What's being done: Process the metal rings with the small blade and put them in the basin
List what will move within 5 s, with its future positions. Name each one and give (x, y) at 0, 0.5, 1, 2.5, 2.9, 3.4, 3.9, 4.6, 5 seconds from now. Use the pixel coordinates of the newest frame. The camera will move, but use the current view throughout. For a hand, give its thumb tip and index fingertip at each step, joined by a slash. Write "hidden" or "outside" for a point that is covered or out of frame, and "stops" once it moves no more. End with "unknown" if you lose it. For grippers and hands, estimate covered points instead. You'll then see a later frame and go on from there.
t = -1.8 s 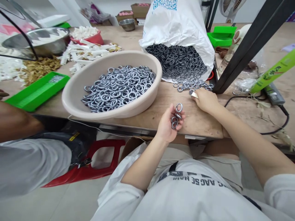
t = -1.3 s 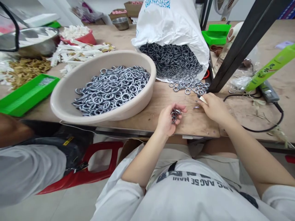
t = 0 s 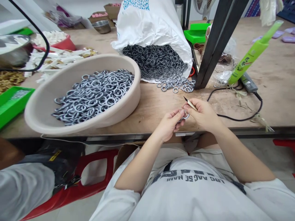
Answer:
small blade with pale handle: (190, 104) (192, 106) (187, 106) (181, 107) (181, 115) (179, 113) (178, 109) (183, 112) (182, 109)
bunch of metal rings: (179, 122) (178, 124) hidden (169, 124) (170, 120) (168, 121) (167, 121) (169, 123) (171, 126)
metal ring: (185, 115) (181, 117) (184, 124) hidden hidden hidden hidden hidden hidden
metal ring: hidden hidden hidden (173, 99) (173, 99) (173, 99) (173, 99) (169, 114) (171, 119)
left hand: (186, 110)/(184, 116) (181, 111)/(181, 122) (183, 116)/(181, 127) (174, 113)/(173, 117) (172, 113)/(171, 119) (177, 118)/(176, 122) (172, 116)/(172, 119) (168, 110)/(172, 116) (170, 112)/(173, 124)
right hand: (183, 107)/(184, 110) (184, 110)/(184, 113) (186, 110)/(194, 120) (171, 113)/(172, 113) (176, 118)/(185, 123) (178, 114)/(187, 121) (169, 110)/(173, 114) (174, 114)/(175, 114) (176, 113)/(177, 115)

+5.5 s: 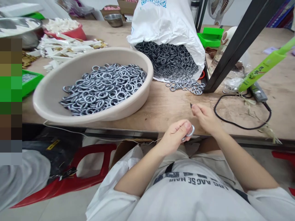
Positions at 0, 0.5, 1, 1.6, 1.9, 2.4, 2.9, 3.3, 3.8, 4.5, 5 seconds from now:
small blade with pale handle: (192, 106) (185, 87) (191, 109) (197, 112) (198, 108) (193, 121) (200, 104) (193, 96) (198, 101) (196, 107) (194, 113)
bunch of metal rings: (185, 137) (172, 124) (182, 123) (183, 127) (187, 128) (184, 129) (190, 143) (181, 132) (174, 120) (184, 130) (184, 134)
metal ring: hidden hidden (181, 112) (189, 115) (190, 117) (190, 116) (199, 133) (186, 122) hidden hidden hidden
metal ring: hidden hidden hidden hidden hidden hidden hidden hidden (189, 106) (191, 118) (193, 123)
left hand: (189, 120)/(186, 132) (177, 112)/(180, 114) (184, 108)/(184, 115) (190, 113)/(188, 122) (193, 114)/(189, 124) (192, 115)/(187, 125) (198, 124)/(192, 134) (189, 120)/(187, 129) (178, 108)/(181, 113) (192, 114)/(189, 123) (196, 120)/(190, 129)
right hand: (191, 107)/(193, 117) (184, 89)/(187, 88) (185, 109)/(186, 112) (189, 112)/(186, 114) (193, 112)/(191, 116) (190, 125)/(201, 131) (198, 110)/(201, 120) (185, 101)/(192, 105) (191, 101)/(189, 106) (195, 113)/(193, 118) (194, 115)/(199, 124)

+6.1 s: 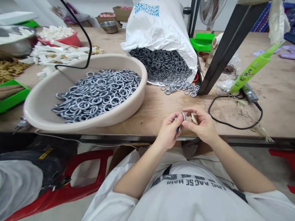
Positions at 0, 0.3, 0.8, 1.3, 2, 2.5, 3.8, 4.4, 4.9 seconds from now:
small blade with pale handle: (194, 118) (194, 116) (188, 123) (193, 101) (191, 109) (198, 110) (189, 124) (198, 115) (186, 127)
bunch of metal rings: (178, 128) (179, 130) (181, 129) (104, 84) hidden hidden hidden hidden hidden
metal ring: (183, 116) (183, 117) (185, 116) (114, 80) hidden hidden hidden hidden hidden
few metal rings: hidden hidden hidden hidden hidden (192, 113) (187, 121) (190, 126) (183, 124)
left hand: (184, 114)/(183, 119) (185, 114)/(185, 121) (187, 113)/(183, 121) (120, 86)/(119, 81) (171, 93)/(169, 92) (195, 109)/(192, 108) (190, 118)/(186, 129) (190, 123)/(187, 133) (185, 118)/(182, 129)
right hand: (183, 123)/(184, 115) (184, 118)/(184, 114) (185, 127)/(193, 132) (191, 103)/(193, 109) (187, 110)/(189, 110) (192, 112)/(191, 112) (189, 124)/(194, 131) (190, 118)/(193, 124) (183, 133)/(190, 136)

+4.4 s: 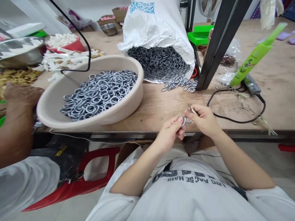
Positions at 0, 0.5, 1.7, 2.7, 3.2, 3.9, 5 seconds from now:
small blade with pale handle: (193, 110) (181, 123) (180, 118) (184, 118) (192, 119) (195, 122) (194, 109)
few metal rings: (185, 121) (178, 119) (176, 122) (172, 120) (170, 119) (185, 120) hidden
left hand: (183, 117)/(182, 127) (179, 113)/(177, 124) (179, 117)/(176, 128) (180, 117)/(177, 127) (173, 116)/(175, 113) (180, 114)/(185, 124) unknown
right hand: (185, 113)/(188, 119) (178, 127)/(186, 130) (181, 118)/(190, 126) (178, 119)/(180, 116) (190, 120)/(190, 121) (184, 125)/(183, 116) (194, 111)/(195, 114)

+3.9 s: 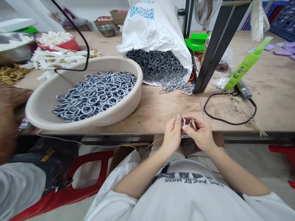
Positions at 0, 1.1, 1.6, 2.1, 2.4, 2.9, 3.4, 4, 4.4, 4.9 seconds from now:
small blade with pale handle: (193, 123) (192, 111) (190, 114) (190, 114) (190, 115) (190, 115) (192, 115) (193, 113) (194, 110) (190, 118)
heap of metal rings: hidden hidden hidden (170, 71) (171, 88) (173, 93) (175, 96) (171, 94) stops
metal ring: hidden hidden hidden hidden hidden hidden hidden (176, 102) (183, 115) (183, 118)
right hand: (183, 126)/(182, 118) (192, 113)/(192, 116) (189, 116)/(192, 117) (190, 114)/(191, 116) (189, 116)/(191, 117) (189, 115)/(190, 116) (190, 115)/(190, 116) (193, 113)/(192, 115) (186, 111)/(186, 113) (184, 121)/(183, 118)

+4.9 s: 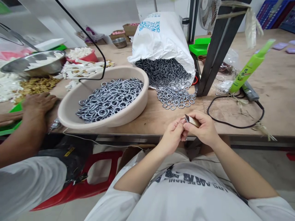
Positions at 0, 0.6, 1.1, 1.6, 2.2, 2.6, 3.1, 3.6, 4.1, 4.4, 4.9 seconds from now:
small blade with pale handle: (191, 120) (184, 125) (193, 107) (182, 107) (182, 122) (179, 123) (174, 128) (184, 107) (184, 112) (180, 122) (174, 128)
metal ring: (183, 120) (182, 121) (188, 136) (165, 125) hidden hidden hidden hidden hidden hidden hidden
metal ring: hidden hidden hidden (176, 110) (173, 123) (174, 126) (170, 123) (176, 133) (169, 126) hidden hidden
metal ring: hidden hidden hidden hidden hidden hidden hidden hidden (175, 115) (174, 122) (172, 123)
left hand: (187, 119)/(186, 127) (185, 120)/(181, 129) (186, 127)/(183, 139) (166, 119)/(170, 121) (172, 117)/(174, 130) (175, 120)/(175, 132) (170, 117)/(172, 129) (172, 123)/(173, 136) (168, 118)/(174, 120) (173, 120)/(175, 129) (172, 120)/(171, 130)
right hand: (184, 123)/(184, 120) (183, 128)/(187, 131) (191, 110)/(197, 120) (176, 109)/(179, 113) (176, 124)/(178, 126) (178, 124)/(186, 131) (172, 132)/(181, 136) (182, 110)/(187, 119) (176, 112)/(178, 117) (172, 124)/(173, 120) (173, 132)/(181, 136)

